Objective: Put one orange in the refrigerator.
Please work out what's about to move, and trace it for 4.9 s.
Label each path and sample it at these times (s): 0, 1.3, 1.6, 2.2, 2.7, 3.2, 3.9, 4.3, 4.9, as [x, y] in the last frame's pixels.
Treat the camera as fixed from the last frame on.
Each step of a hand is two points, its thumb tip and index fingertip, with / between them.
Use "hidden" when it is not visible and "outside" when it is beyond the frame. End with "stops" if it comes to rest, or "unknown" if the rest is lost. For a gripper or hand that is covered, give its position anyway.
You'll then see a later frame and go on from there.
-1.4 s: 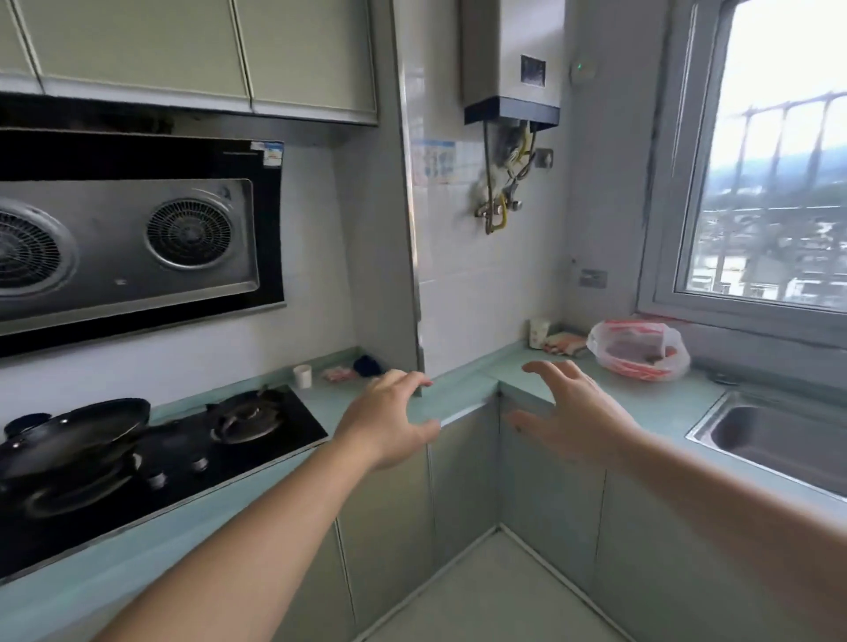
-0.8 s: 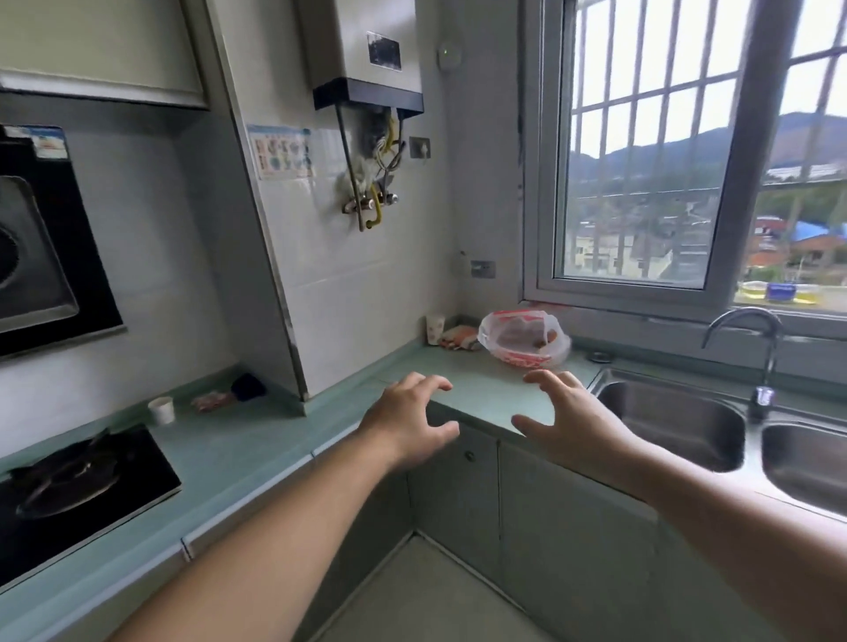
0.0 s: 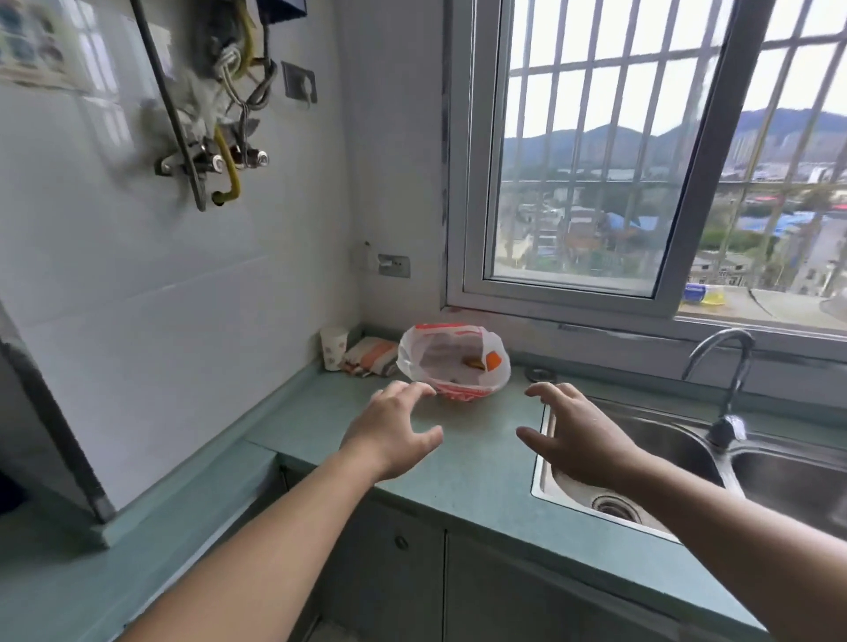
orange: [492, 360] [492, 360] [492, 360] [488, 362] [494, 368] [488, 377] [475, 370] [472, 350] outside
white and red plastic bag: [454, 361] [454, 361] [456, 360] [468, 374] [476, 377] [465, 379] [454, 373] [443, 360] hidden
left hand: [440, 423]/[435, 389] [437, 357]/[440, 349] [445, 367]/[448, 359] [448, 383]/[461, 371] [462, 394]/[471, 382] [446, 380]/[447, 371] [439, 362]/[440, 362] [461, 360]/[464, 346] [807, 425]/[826, 434]
right hand: [514, 429]/[521, 389] [456, 359]/[458, 353] [460, 358]/[458, 348] [484, 361]/[485, 356] [491, 372]/[493, 356] [479, 386]/[486, 379] [466, 378]/[470, 364] [460, 359]/[468, 338] [777, 483]/outside

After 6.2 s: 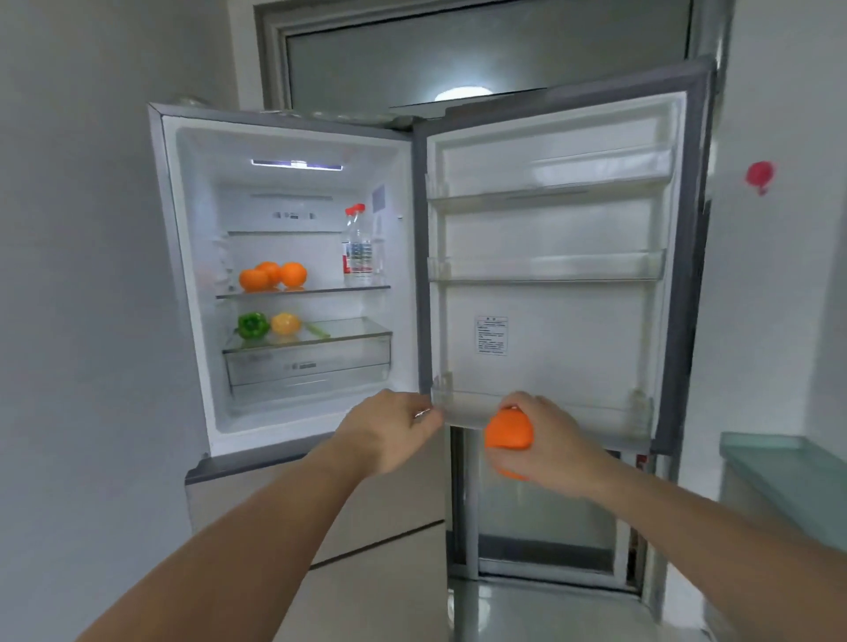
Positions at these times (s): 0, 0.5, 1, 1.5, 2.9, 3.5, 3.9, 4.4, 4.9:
orange: [510, 434] [542, 373] [527, 355] [411, 328] [287, 275] stops
white wrapped candy: [422, 416] [445, 415] [460, 415] [470, 414] stops
left hand: [440, 404]/[429, 431] [492, 361]/[487, 358] [492, 405]/[482, 396] [383, 350]/[385, 347] [281, 279]/[278, 259] [283, 272]/[278, 253] [290, 281]/[290, 265] [313, 346]/[319, 327] [449, 376]/[462, 353]
right hand: [485, 458]/[494, 412] [524, 379]/[535, 347] [510, 359]/[517, 331] [394, 339]/[400, 311] [282, 269]/[291, 260] [293, 270]/[298, 261] [301, 276]/[302, 265] [343, 338]/[346, 318] [486, 389]/[497, 363]

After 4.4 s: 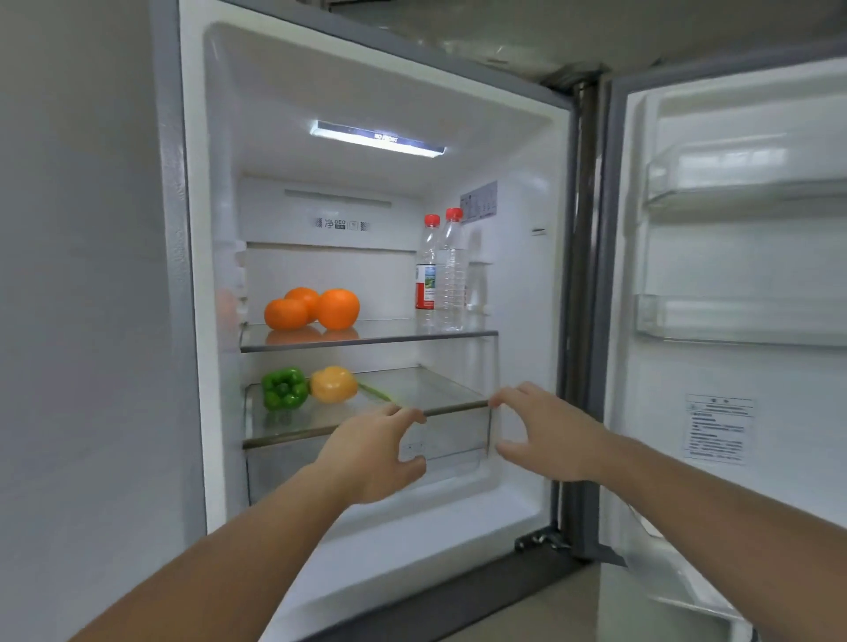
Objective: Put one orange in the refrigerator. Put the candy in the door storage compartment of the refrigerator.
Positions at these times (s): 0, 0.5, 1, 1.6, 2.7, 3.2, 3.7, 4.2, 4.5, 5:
left hand: [429, 453]/[429, 410] [804, 566]/[792, 500] outside unknown
right hand: [492, 440]/[483, 397] outside unknown

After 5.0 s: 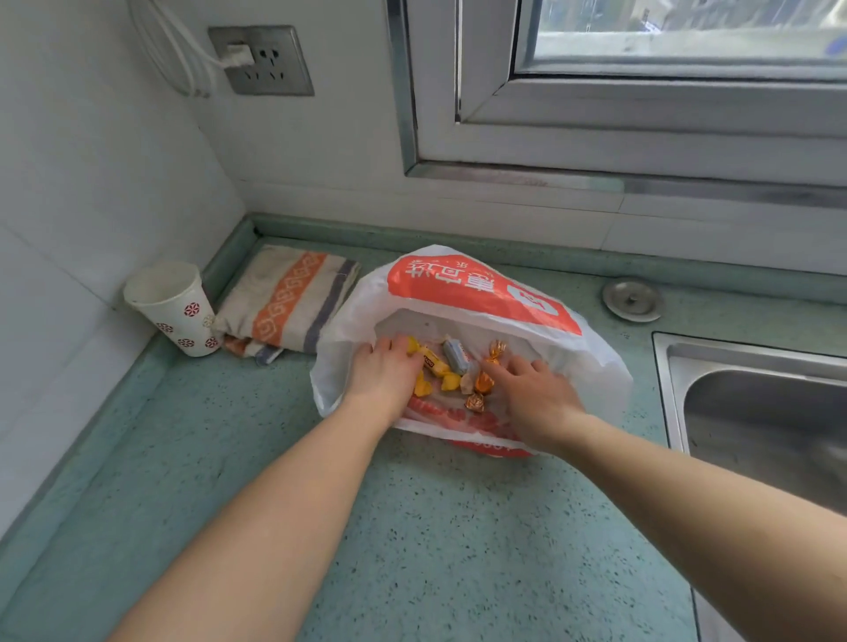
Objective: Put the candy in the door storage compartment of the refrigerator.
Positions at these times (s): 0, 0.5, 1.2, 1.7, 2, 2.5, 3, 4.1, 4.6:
orange foil wrapped candy: [486, 379] [495, 387] [821, 343] hidden hidden hidden hidden hidden hidden
yellow wrapped candy: [421, 384] [461, 362] [571, 303] hidden hidden hidden hidden hidden hidden
left hand: [401, 369]/[408, 353] [427, 370]/[436, 352] [593, 302]/[572, 332] unknown
right hand: [505, 397]/[481, 354] [503, 386]/[498, 387] [785, 342]/[796, 352] unknown

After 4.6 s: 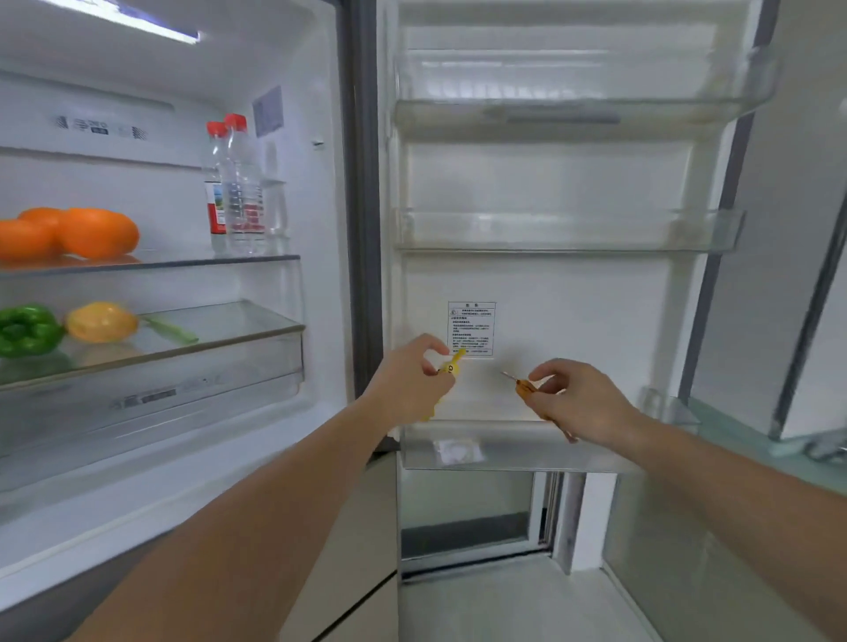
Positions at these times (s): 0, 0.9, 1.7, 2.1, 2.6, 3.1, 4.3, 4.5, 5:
orange foil wrapped candy: [528, 390] [470, 421] [460, 435] hidden hidden hidden hidden hidden hidden
yellow wrapped candy: [450, 364] [434, 435] [419, 441] hidden hidden hidden hidden hidden hidden
left hand: [450, 372]/[450, 352] [443, 404]/[449, 408] [664, 476]/[668, 447] outside unknown
right hand: [520, 390]/[527, 384] [467, 408]/[464, 418] [782, 536]/[792, 496] unknown

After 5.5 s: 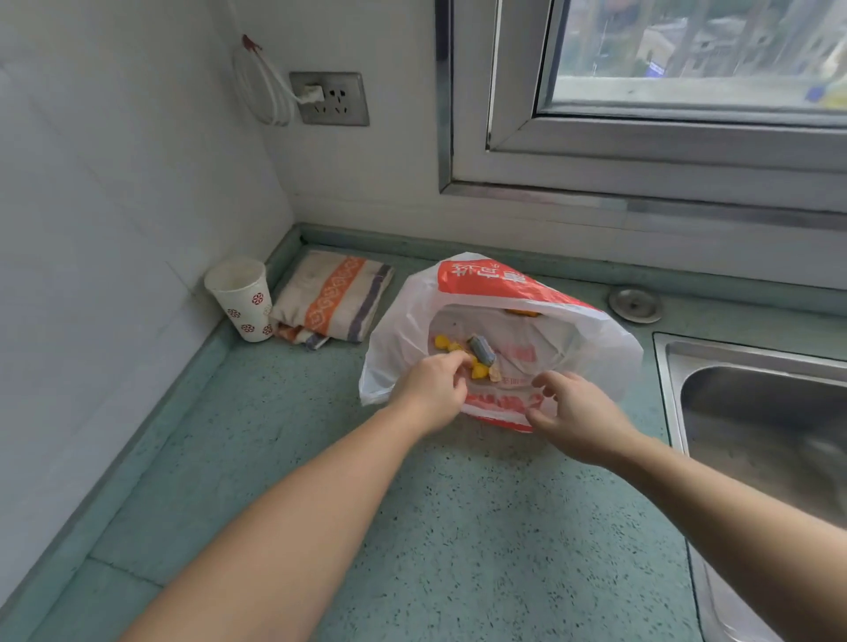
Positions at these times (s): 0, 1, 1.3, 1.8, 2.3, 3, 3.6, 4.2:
white and red plastic bag: [499, 344] [499, 344] [499, 344] [495, 353] [498, 342] [475, 372] [475, 372] hidden
yellow wrapped candy: [463, 356] [455, 383] [455, 382] [444, 318] [460, 259] [563, 199] hidden hidden
gray wrapped candy: [482, 349] [471, 358] [476, 374] hidden hidden [746, 233] hidden hidden
left hand: [462, 375]/[473, 359] [437, 376]/[447, 363] [436, 373]/[448, 361] [447, 325]/[445, 322] [474, 257]/[465, 271] [555, 193]/[556, 232] unknown
right hand: [524, 402]/[528, 379] [471, 362]/[478, 365] [472, 375]/[469, 359] [514, 326]/[502, 340] [561, 252]/[572, 278] [761, 179]/[731, 275] unknown

